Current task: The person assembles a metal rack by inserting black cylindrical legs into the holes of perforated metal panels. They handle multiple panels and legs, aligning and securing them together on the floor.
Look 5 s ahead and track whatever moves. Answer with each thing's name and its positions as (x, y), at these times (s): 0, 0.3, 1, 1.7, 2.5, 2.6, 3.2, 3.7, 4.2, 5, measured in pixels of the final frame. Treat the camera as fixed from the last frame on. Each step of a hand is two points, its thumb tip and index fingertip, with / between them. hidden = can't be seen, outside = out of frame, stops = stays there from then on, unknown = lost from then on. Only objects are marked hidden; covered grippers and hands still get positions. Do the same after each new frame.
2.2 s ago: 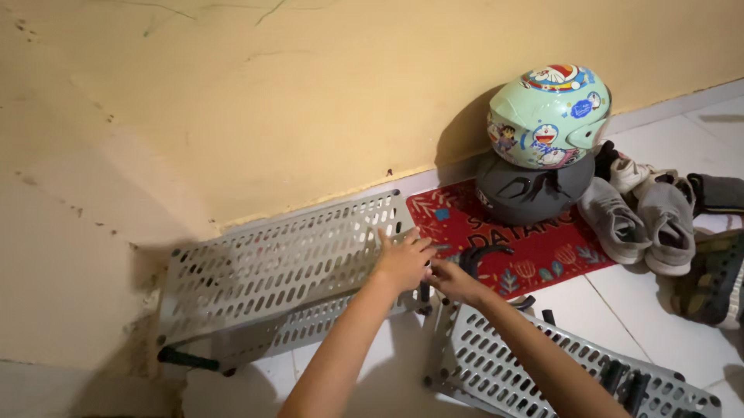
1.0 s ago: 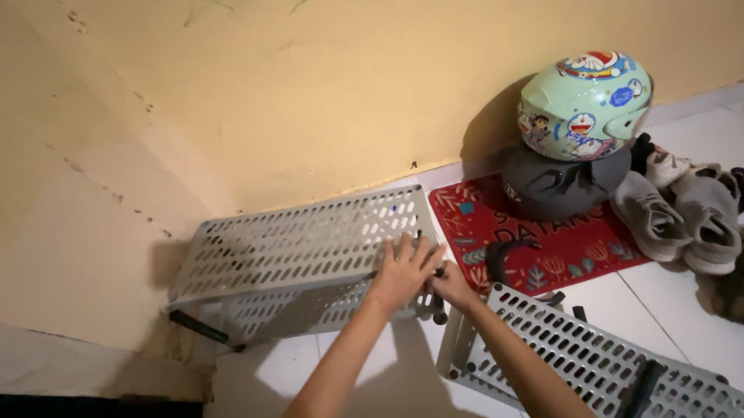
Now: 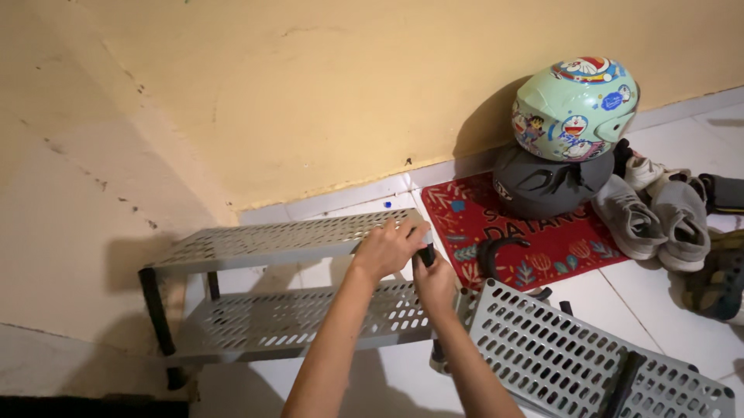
grey perforated shelf panel: (285, 240) (284, 245) (277, 249) (317, 236) (317, 263) (317, 264) (323, 248) (316, 257) (310, 265) (318, 262)
black tube leg: hidden hidden (408, 254) (459, 264) (449, 260) (449, 270) hidden hidden hidden (452, 261)
black tube leg: (430, 279) (426, 294) (432, 279) (464, 357) stops
left hand: (421, 244)/(417, 226) (416, 243)/(417, 225) (404, 231)/(399, 211) (443, 257)/(444, 228) (455, 255)/(427, 225) (453, 256)/(428, 232) (454, 262)/(436, 242) (453, 278)/(435, 255) (450, 282)/(432, 258) (445, 272)/(428, 257)
right hand: (418, 251)/(422, 256) (406, 258)/(426, 276) (413, 256)/(419, 266) (437, 245)/(436, 225) (438, 250)/(429, 231) (434, 255)/(425, 241) (435, 241)/(442, 237) (452, 269)/(444, 253) (449, 272)/(430, 249) (450, 264)/(443, 243)

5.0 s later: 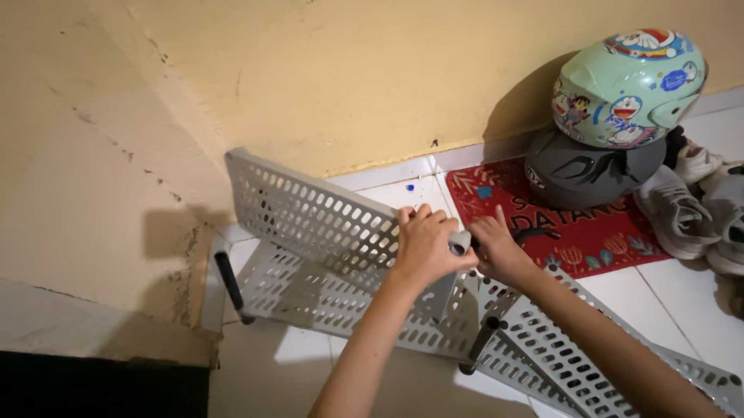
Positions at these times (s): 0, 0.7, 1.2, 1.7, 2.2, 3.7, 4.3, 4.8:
grey perforated shelf panel: (339, 236) (417, 186) (645, 288) (658, 393) (646, 392) (644, 373) stops
grey perforated panel with black feet: (355, 304) (355, 304) (355, 304) (355, 304) (355, 304) (355, 304) (346, 286) (341, 269)
black tube leg: (477, 246) (595, 311) outside outside outside (627, 352) (673, 395) (673, 395)
black tube leg: (482, 339) (482, 339) (482, 339) (482, 339) (482, 339) (487, 358) (473, 344) (460, 300)
left hand: (470, 256)/(453, 240) (623, 242)/(618, 166) (497, 182)/(476, 146) (541, 291)/(542, 278) (541, 301)/(527, 278) (447, 342)/(457, 341) (403, 345)/(412, 310) (425, 315)/(420, 283)
right hand: (473, 250)/(468, 226) (561, 265)/(563, 270) outside outside outside (612, 326)/(639, 305) (446, 341)/(455, 335) (445, 299)/(448, 294)

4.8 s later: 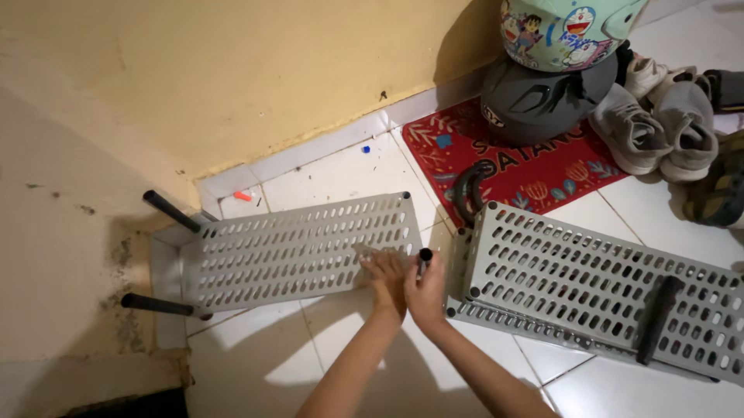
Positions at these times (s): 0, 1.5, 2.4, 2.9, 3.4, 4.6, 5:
grey perforated panel with black feet: (305, 253) (325, 235) (325, 235) (325, 235) (325, 235) (335, 227) (331, 232)
black tube leg: (424, 265) (524, 248) (682, 319) stops
black tube leg: (157, 304) (157, 304) (182, 311) (264, 276) (541, 230) hidden hidden
black tube leg: (172, 211) (172, 211) (172, 211) (172, 211) (172, 211) (172, 211) (194, 216)
left hand: (400, 282)/(390, 251) (346, 251)/(344, 239) (196, 293)/(188, 296) (289, 270)/(287, 250) (302, 238)/(297, 221) (252, 286)/(228, 261) (257, 288)/(228, 261)
right hand: (416, 263)/(418, 257) (522, 240)/(540, 224) (369, 281)/(371, 253) (309, 280)/(301, 260) (524, 247)/(539, 245) (222, 235)/(229, 221) (184, 222)/(199, 215)

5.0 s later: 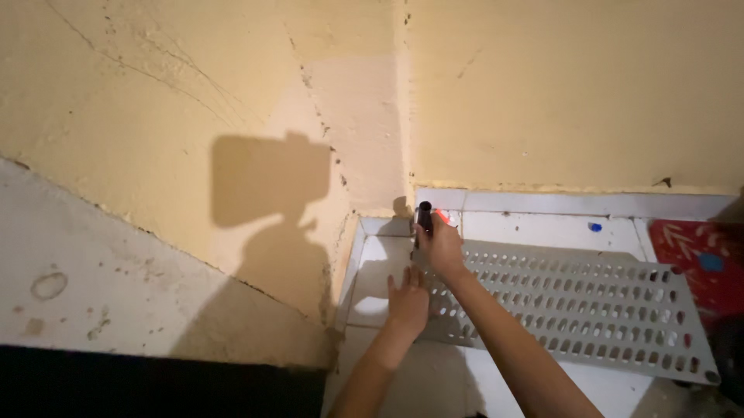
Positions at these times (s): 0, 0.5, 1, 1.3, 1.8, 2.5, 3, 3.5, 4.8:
grey perforated panel with black feet: (558, 308) (555, 301) (544, 295) (542, 292) outside stops
black tube leg: (423, 223) (422, 222) (425, 221) (451, 213) (615, 318) outside outside outside outside
left hand: (434, 313)/(419, 273) (434, 307)/(423, 270) (434, 310)/(421, 271) (438, 311)/(422, 270) (444, 314)/(429, 285) outside outside outside outside
right hand: (413, 225)/(426, 224) (406, 215)/(416, 217) (405, 219)/(419, 226) (446, 207)/(451, 198) (618, 310)/(627, 292) outside outside outside outside

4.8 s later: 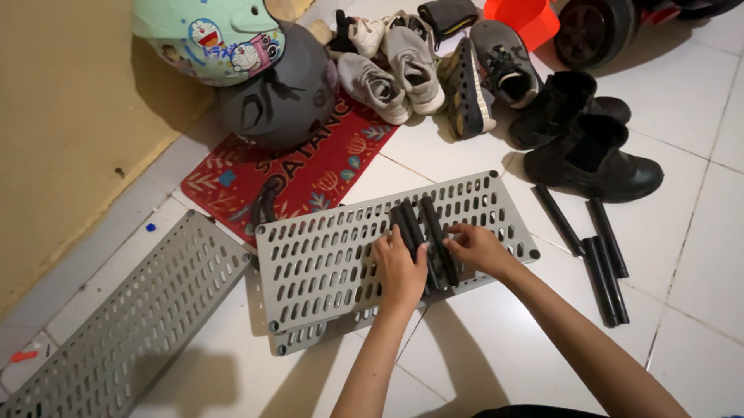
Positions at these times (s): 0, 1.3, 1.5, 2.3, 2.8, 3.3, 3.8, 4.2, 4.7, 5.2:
grey perforated panel with black feet: (122, 327) (122, 327) (122, 327) (122, 327) (122, 327) (122, 327) (122, 327) (122, 327) (122, 327) outside
black tube leg: (558, 219) (558, 219) (558, 219) (551, 216) (509, 184) (476, 196) (479, 219) (485, 218) (474, 232) (474, 232)
black tube leg: (438, 240) (435, 244) (435, 244) (419, 242) (422, 240) (421, 234) (425, 235) (430, 232) (443, 238) (443, 238)
black tube leg: (405, 244) (400, 237) (398, 241) (398, 251) (401, 246) (402, 245) (403, 247) (406, 241) (420, 247) (420, 247)
pair of black tube legs: (604, 280) (463, 218) (442, 234) (447, 230) (445, 227) (440, 225) (444, 228) (451, 228) (459, 232) (459, 232)
black tube leg: (607, 237) (607, 237) (607, 237) (574, 221) (534, 197) (469, 224) (471, 232) stops
left hand: (423, 246)/(394, 225) (418, 245)/(405, 222) (416, 250)/(404, 227) (495, 277)/(488, 251) (480, 280)/(470, 247) (484, 286)/(483, 249) (483, 282)/(477, 245) (470, 277)/(459, 235) (162, 320)/(164, 285) (157, 406)/(128, 358)
right hand: (448, 244)/(450, 232) (461, 235)/(471, 205) (436, 239)/(451, 212) (562, 240)/(570, 228) (520, 206)/(531, 199) (489, 213)/(482, 223) (493, 238)/(493, 229) (497, 227)/(499, 218) (425, 204)/(430, 184) (228, 272)/(234, 257)

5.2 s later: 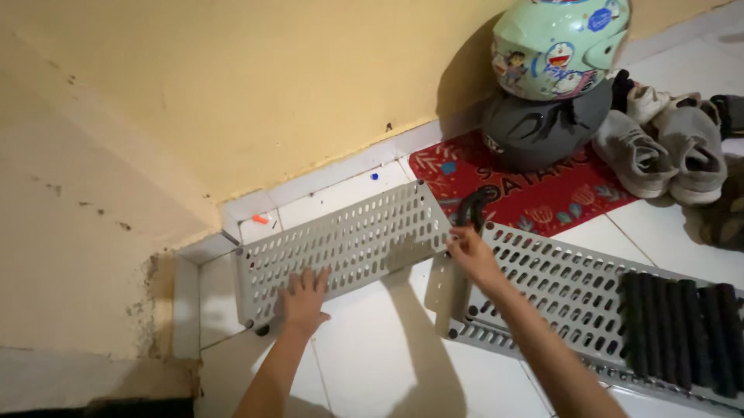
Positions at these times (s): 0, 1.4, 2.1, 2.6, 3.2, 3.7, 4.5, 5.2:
grey perforated panel with black feet: (343, 250) (323, 302) (310, 312) (315, 313) (316, 309) (318, 305) (321, 290) (322, 287)
left hand: (326, 318)/(324, 269) (268, 288)/(277, 270) (435, 299)/(416, 249) (424, 290)/(420, 250) (425, 288)/(421, 251) (423, 291)/(423, 255) (426, 292)/(427, 256) (429, 293)/(425, 252)
right hand: (449, 245)/(451, 235) (450, 264)/(446, 254) (424, 274)/(434, 284) (428, 273)/(439, 268) (430, 267)/(436, 265) (425, 265)/(433, 264) (425, 282)/(443, 285) (427, 279)/(445, 286)

